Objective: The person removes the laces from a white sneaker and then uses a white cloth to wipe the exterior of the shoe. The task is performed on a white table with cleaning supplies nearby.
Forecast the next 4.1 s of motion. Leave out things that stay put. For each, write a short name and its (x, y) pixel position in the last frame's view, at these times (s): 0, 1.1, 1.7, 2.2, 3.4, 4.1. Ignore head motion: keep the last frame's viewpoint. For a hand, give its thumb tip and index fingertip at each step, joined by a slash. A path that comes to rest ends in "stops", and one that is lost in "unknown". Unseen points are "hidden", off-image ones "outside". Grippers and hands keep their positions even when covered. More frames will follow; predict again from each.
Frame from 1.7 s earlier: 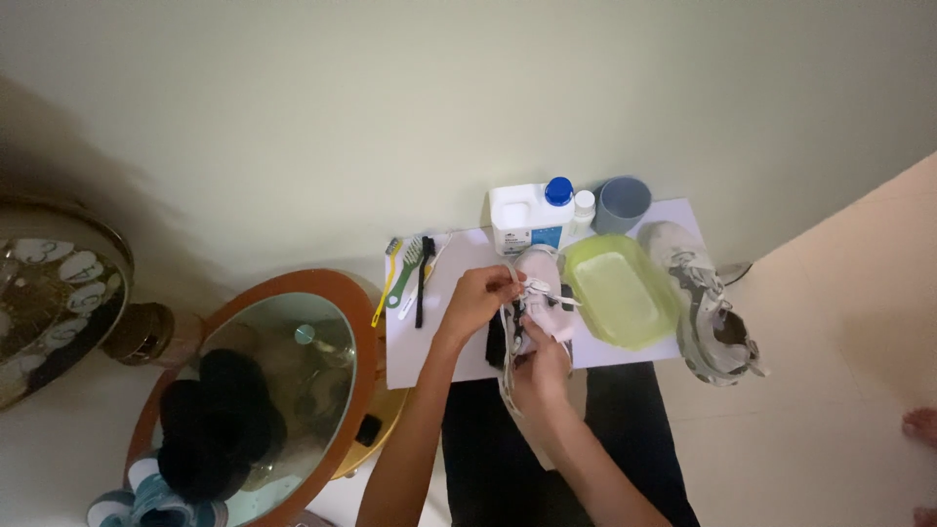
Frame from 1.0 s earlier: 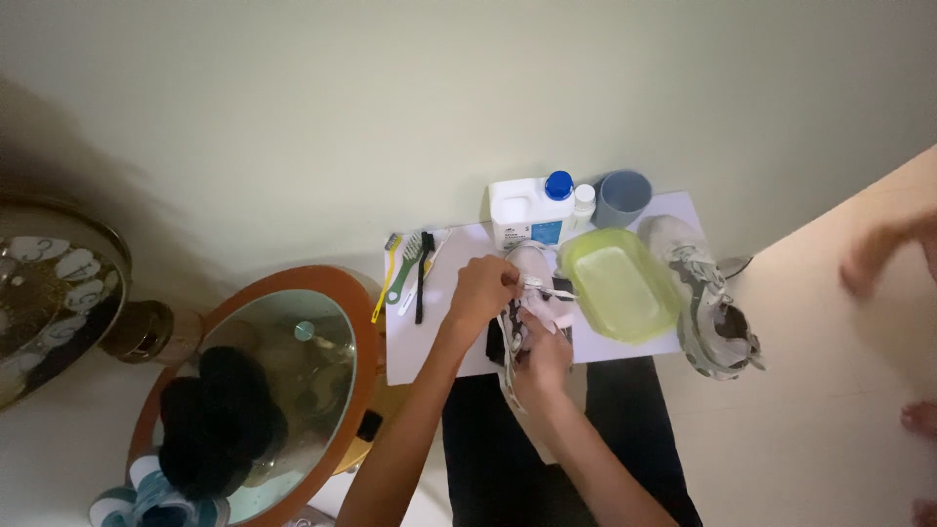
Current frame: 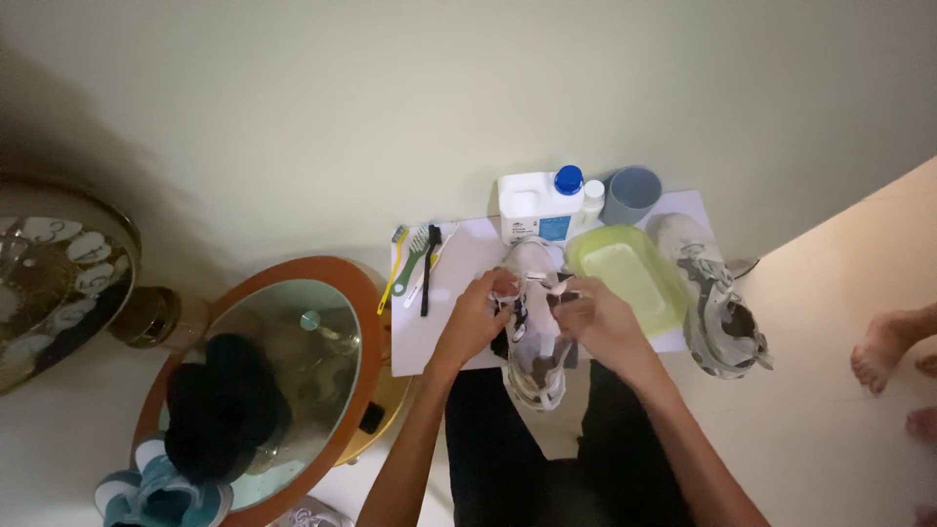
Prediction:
white shoelace: (530, 287) (510, 287) (509, 287) (503, 292) (539, 254) (408, 269)
left hand: (511, 307)/(515, 279) (538, 341)/(514, 315) (520, 335)/(512, 326) (521, 328)/(514, 325) (538, 263)/(537, 226) (231, 207)/(269, 186)
right hand: (558, 318)/(558, 291) (529, 303)/(529, 305) (528, 304)/(531, 294) (519, 314)/(515, 319) (567, 198)/(565, 219) (535, 336)/(551, 329)

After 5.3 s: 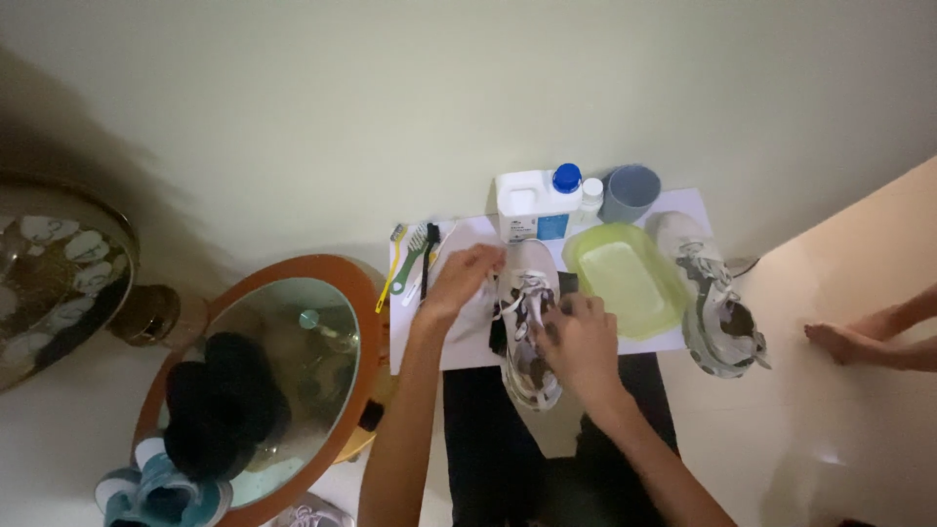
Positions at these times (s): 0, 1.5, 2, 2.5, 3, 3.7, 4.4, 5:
white shoelace: (498, 281) (523, 231) (529, 274) (530, 291) (532, 290) (531, 292) (534, 294) (541, 294)
left hand: (490, 253)/(504, 264) (435, 148)/(429, 118) (542, 243)/(549, 235) (547, 282)/(548, 272) (549, 277)/(550, 277) (548, 282)/(550, 280) stops
right hand: (539, 328)/(546, 324) (591, 222)/(573, 196) (541, 307)/(550, 290) (540, 304)/(556, 287) (542, 306)/(556, 290) (542, 305)/(556, 291) (542, 301)/(558, 290) (545, 300)/(557, 302)

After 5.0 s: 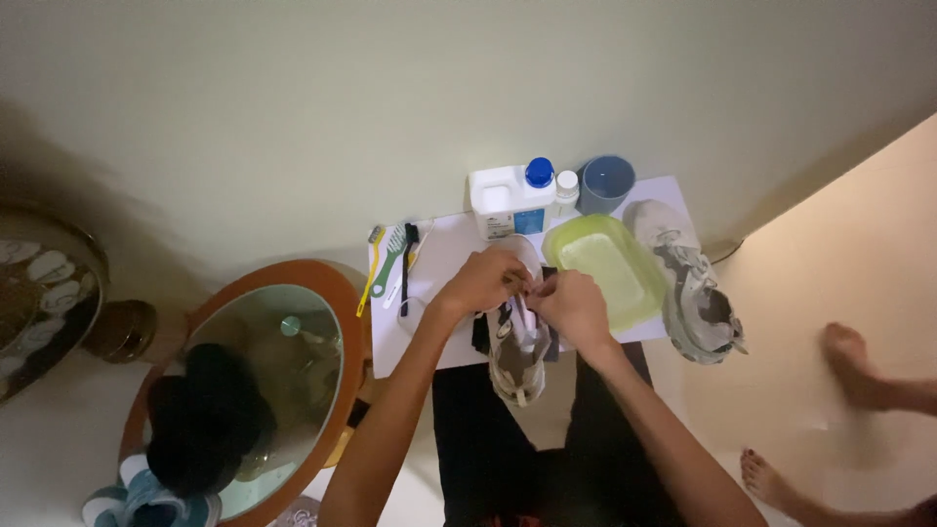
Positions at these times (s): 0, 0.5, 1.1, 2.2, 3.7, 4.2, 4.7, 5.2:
white shoelace: (521, 293) (530, 287) (530, 285) (622, 281) (434, 305) (519, 303) (513, 285) (505, 283)
left hand: (531, 285)/(532, 281) (536, 295)/(536, 280) (532, 290)/(535, 284) (526, 294)/(523, 263) (215, 288)/(294, 232) (485, 286)/(510, 287) (507, 288)/(504, 288) (498, 288)/(492, 288)
right hand: (526, 298)/(539, 300) (534, 288)/(546, 285) (537, 286)/(548, 287) (772, 237)/(780, 251) (535, 371)/(528, 348) (504, 303)/(514, 317) (541, 316)/(539, 325) (545, 306)/(543, 316)

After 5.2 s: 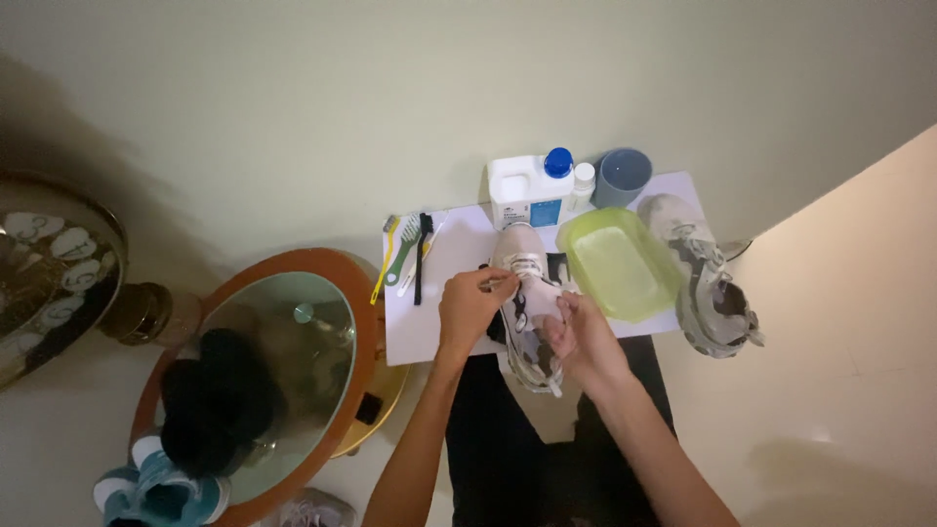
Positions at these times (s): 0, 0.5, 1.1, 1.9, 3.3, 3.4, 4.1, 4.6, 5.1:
white shoelace: (523, 272) (526, 273) (535, 272) (546, 280) (511, 285) (526, 276) (547, 269) (529, 270) (527, 276)
left hand: (515, 277)/(509, 277) (517, 279)/(511, 277) (526, 272)/(531, 269) (562, 251)/(554, 253) (434, 314)/(427, 310) (463, 298)/(459, 286) (546, 324)/(523, 284) (521, 311)/(521, 298) (508, 309)/(516, 302)
right hand: (561, 296)/(559, 306) (568, 291)/(565, 297) (561, 295)/(558, 304) (550, 294)/(536, 303) (554, 274)/(554, 253) (562, 266)/(554, 243) (600, 186)/(575, 163) (556, 251)/(554, 247) (544, 283)/(538, 280)

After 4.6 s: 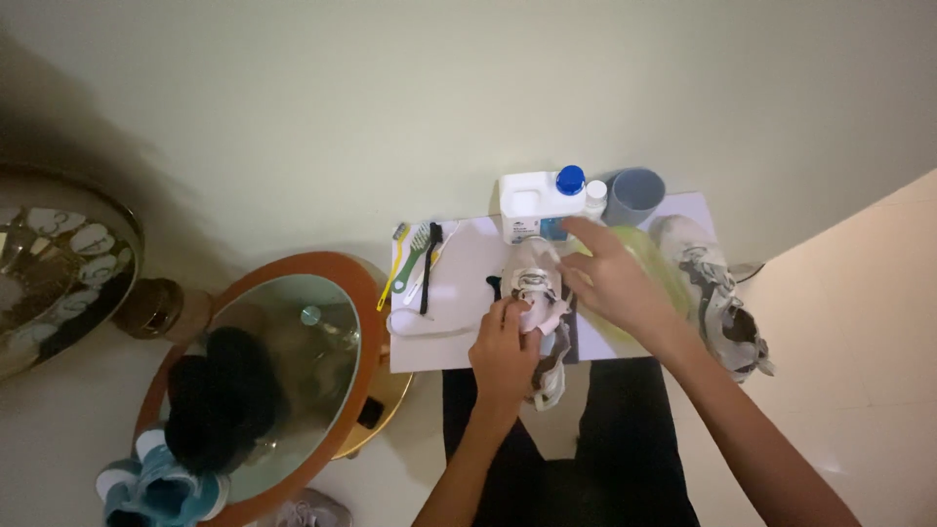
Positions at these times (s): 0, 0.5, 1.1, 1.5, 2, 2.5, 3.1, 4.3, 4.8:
white shoelace: (534, 285) (533, 291) (534, 292) (531, 290) (527, 289) (531, 290) (534, 290) (530, 286) (512, 276)
left hand: (525, 326)/(526, 314) (513, 323)/(521, 318) (512, 319)/(524, 309) (517, 319)/(530, 310) (521, 320)/(516, 305) (521, 324)/(528, 314) (522, 328)/(534, 318) (530, 290)/(526, 290) (482, 264)/(488, 261)
right hand: (563, 269)/(561, 264) (549, 299)/(544, 295) (545, 304)/(540, 297) (543, 307)/(538, 305) (534, 303)/(537, 309) (546, 298)/(552, 308) (538, 305)/(545, 306) (538, 292)/(533, 295) (543, 316)/(542, 265)

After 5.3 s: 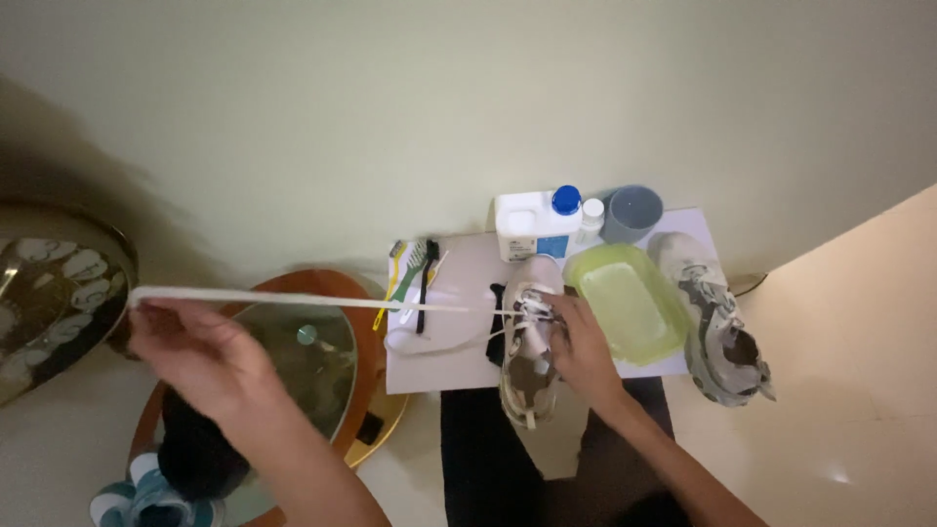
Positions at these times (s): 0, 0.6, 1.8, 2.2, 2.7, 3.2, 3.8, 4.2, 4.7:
white shoelace: (395, 305) (459, 339) (527, 307) (530, 308) (533, 307) (534, 302) (531, 317) stops
left hand: (142, 326)/(141, 309) (362, 253)/(367, 250) (512, 309)/(515, 310) (511, 309)/(516, 315) (511, 304)/(518, 313) (508, 310)/(520, 312) (529, 319)/(527, 320) (523, 324)/(524, 327) (521, 334)/(521, 337)
right hand: (556, 329)/(543, 297) (531, 330)/(527, 322) (533, 340)/(537, 310) (535, 358)/(534, 347) (535, 349)/(534, 344) (523, 345)/(529, 340) (536, 342)/(532, 342) stops

